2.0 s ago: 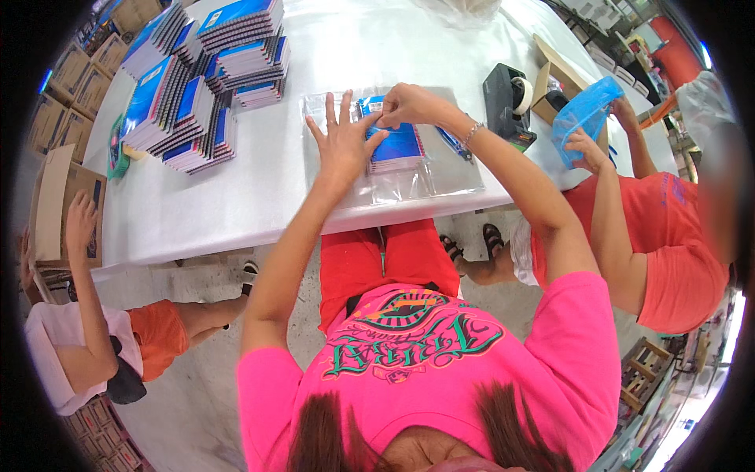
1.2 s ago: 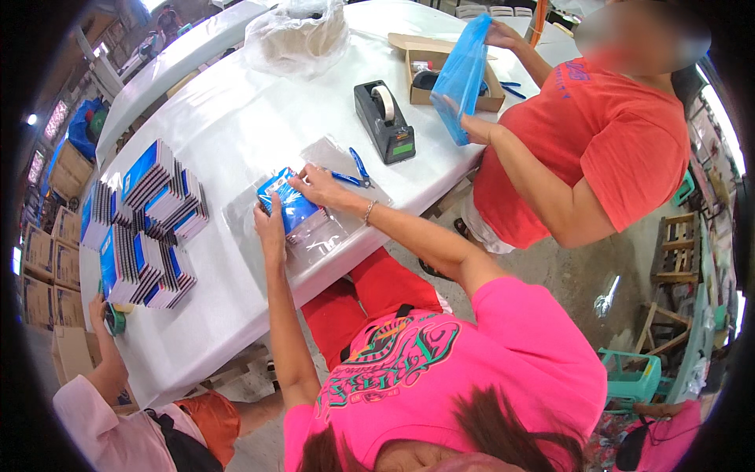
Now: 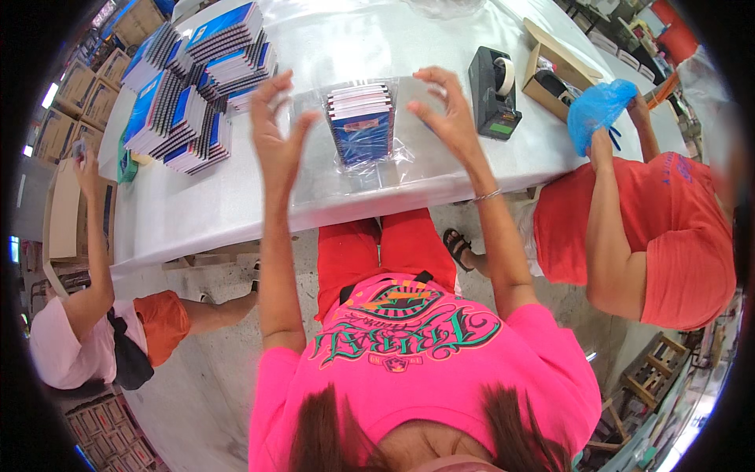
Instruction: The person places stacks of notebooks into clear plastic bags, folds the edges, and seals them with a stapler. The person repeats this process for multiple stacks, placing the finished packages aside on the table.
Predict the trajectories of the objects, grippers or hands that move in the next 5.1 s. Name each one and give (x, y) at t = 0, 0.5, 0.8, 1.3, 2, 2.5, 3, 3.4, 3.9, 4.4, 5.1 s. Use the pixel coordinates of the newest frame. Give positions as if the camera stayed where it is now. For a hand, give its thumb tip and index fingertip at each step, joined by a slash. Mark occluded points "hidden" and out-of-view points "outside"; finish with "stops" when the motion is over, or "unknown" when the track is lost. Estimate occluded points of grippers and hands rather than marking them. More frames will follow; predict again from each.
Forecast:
left hand: (321, 111)/(286, 79) (354, 121)/(347, 107) (351, 110)/(348, 105) (345, 103)/(332, 77) (342, 103)/(346, 97) (354, 128)/(355, 118) (355, 121)/(355, 118) (360, 120)/(358, 118) (366, 127)/(363, 123) (361, 129)/(367, 125) (357, 138)/(366, 96)
right hand: (408, 107)/(417, 78) (376, 120)/(376, 104) (373, 103)/(374, 102) (370, 103)/(359, 85) (367, 122)/(356, 105) (388, 118)/(389, 91) (507, 100)/(506, 111) (527, 111)/(526, 115) (495, 137)/(494, 144) (372, 110)/(379, 127) (368, 117)/(376, 134)

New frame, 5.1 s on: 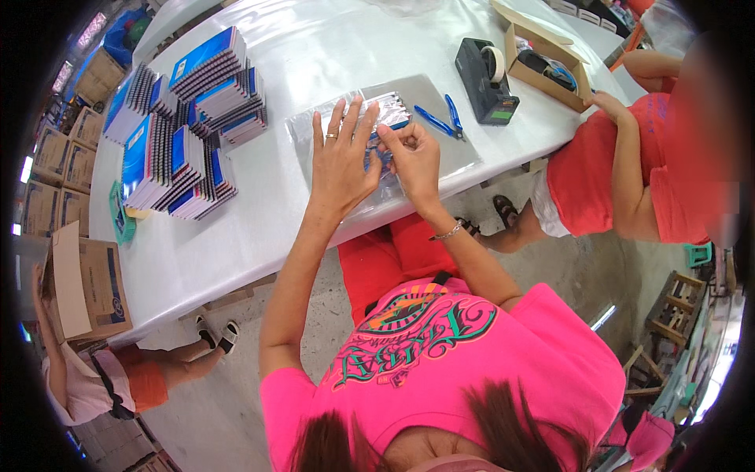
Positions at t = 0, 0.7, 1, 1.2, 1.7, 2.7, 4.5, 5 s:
plastic-wrapped stack of spiral notebooks: (385, 132) (389, 101) (376, 131) (384, 135) (387, 142) (386, 145) (384, 140) (406, 143)
left hand: (372, 151)/(375, 107) (384, 107)/(341, 51) (377, 160)/(344, 127) (380, 157)/(337, 105) (364, 79)/(356, 51) (380, 137)/(377, 121) (382, 140)/(381, 120) (399, 134)/(399, 129)
right hand: (380, 128)/(389, 143) (390, 154)/(388, 124) (391, 135)/(387, 74) (405, 136)/(405, 74) (388, 77)/(379, 65) (391, 144)/(386, 117) (397, 131)/(388, 117) (525, 88)/(529, 89)

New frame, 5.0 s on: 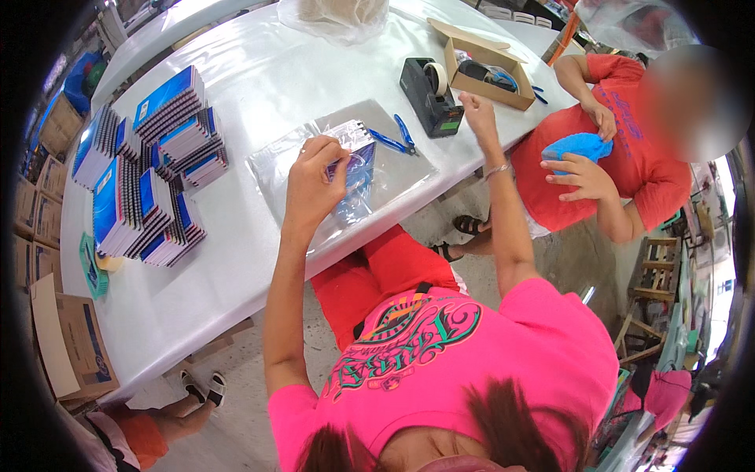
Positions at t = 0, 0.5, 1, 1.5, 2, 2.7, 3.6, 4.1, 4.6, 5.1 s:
plastic-wrapped stack of spiral notebooks: (354, 165) (341, 167) (340, 161) (337, 163) (333, 162) (339, 156) (151, 329) (138, 320) stops
stack of blue spiral notebooks: (169, 100) (169, 100) (169, 100) (169, 100) (169, 100) (169, 100) (169, 100) (156, 116) (189, 109) (314, 171)
left hand: (346, 159)/(345, 155) (339, 158)/(335, 155) (337, 158)/(335, 156) (338, 163)/(337, 161) (339, 165)/(335, 155) (345, 169)/(331, 129) (171, 357)/(149, 343) (171, 301)/(152, 294) (178, 143)/(178, 127) (328, 186)/(279, 162)
right hand: (455, 94)/(459, 94) (436, 94)/(442, 100) (458, 120)/(460, 128) (344, 144)/(355, 156) (340, 146)/(353, 157) (338, 162)/(367, 151) (218, 91)/(222, 89) (162, 87)/(167, 97) (218, 102)/(238, 92) (333, 192)/(319, 151)

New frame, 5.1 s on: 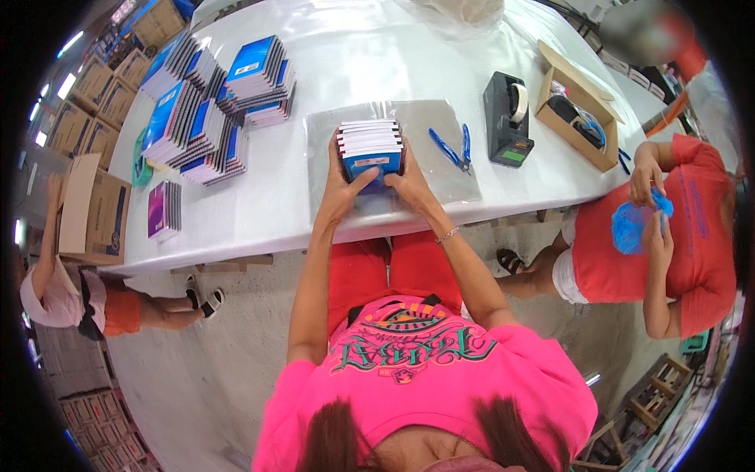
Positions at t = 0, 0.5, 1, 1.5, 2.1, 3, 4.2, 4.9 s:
stack of blue spiral notebooks: (370, 151) (376, 153) (380, 149) stops
blue-handled cutters: (455, 150) (455, 150) (455, 150) (455, 150) (455, 150) (483, 135) (461, 152) (462, 155)
left hand: (378, 170)/(344, 129) (379, 176)/(343, 134) (377, 175)/(346, 136) (379, 148)/(372, 147) (383, 142)/(357, 129) (440, 164)/(443, 163) (441, 204)/(441, 207) (324, 184)/(315, 190)
right hand: (386, 177)/(390, 132) (393, 185)/(393, 132) (389, 178)/(399, 131) (390, 154)/(391, 152) (422, 141)/(432, 131) (476, 146)/(483, 141) (448, 158)/(466, 123) (458, 169)/(468, 134)

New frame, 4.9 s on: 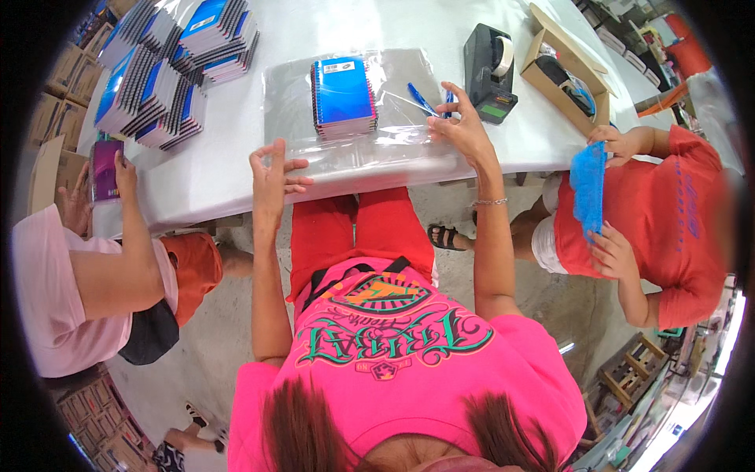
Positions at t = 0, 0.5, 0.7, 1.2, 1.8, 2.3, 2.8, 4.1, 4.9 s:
left hand: (279, 138)/(273, 146) (297, 151)/(284, 152) (303, 138)/(270, 124) (294, 94)/(275, 100) (300, 74)/(299, 81) (317, 62)/(309, 68) (342, 75)/(335, 72) (349, 121)/(345, 73) (345, 95)/(340, 72)
right hand: (430, 121)/(443, 85) (412, 107)/(417, 70) (419, 93)/(430, 70) (412, 72)/(418, 80) (402, 69)/(415, 79) (380, 60)/(382, 67) (352, 79)/(356, 75) (358, 77)/(354, 81) (346, 103)/(340, 67)

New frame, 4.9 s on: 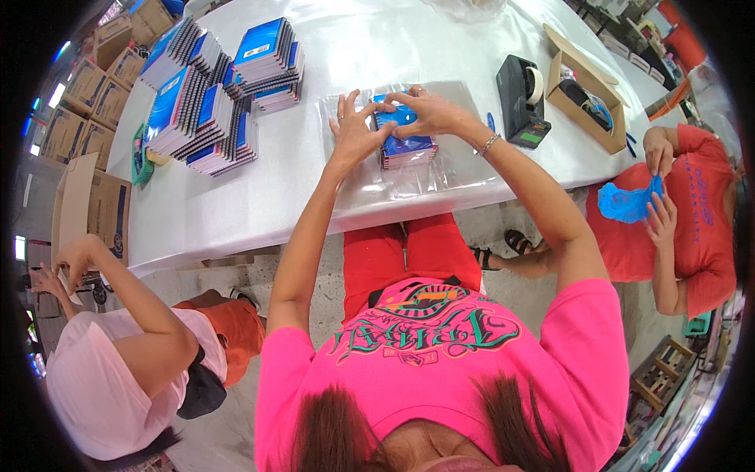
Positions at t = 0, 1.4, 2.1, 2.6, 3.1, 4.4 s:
clear plastic wrapping sheet: (407, 142) (406, 138) (406, 142) (402, 136) (407, 116) (400, 136)
left hand: (398, 127)/(390, 106) (397, 134)/(387, 113) (397, 135)/(378, 107) (387, 139)/(368, 127) (400, 121)/(363, 91) (399, 136)/(368, 106)
right hand: (398, 135)/(388, 100) (536, 145)/(540, 150) (393, 126)/(404, 120) (394, 122)/(426, 100) (418, 118)/(440, 83) (419, 145)/(424, 105)

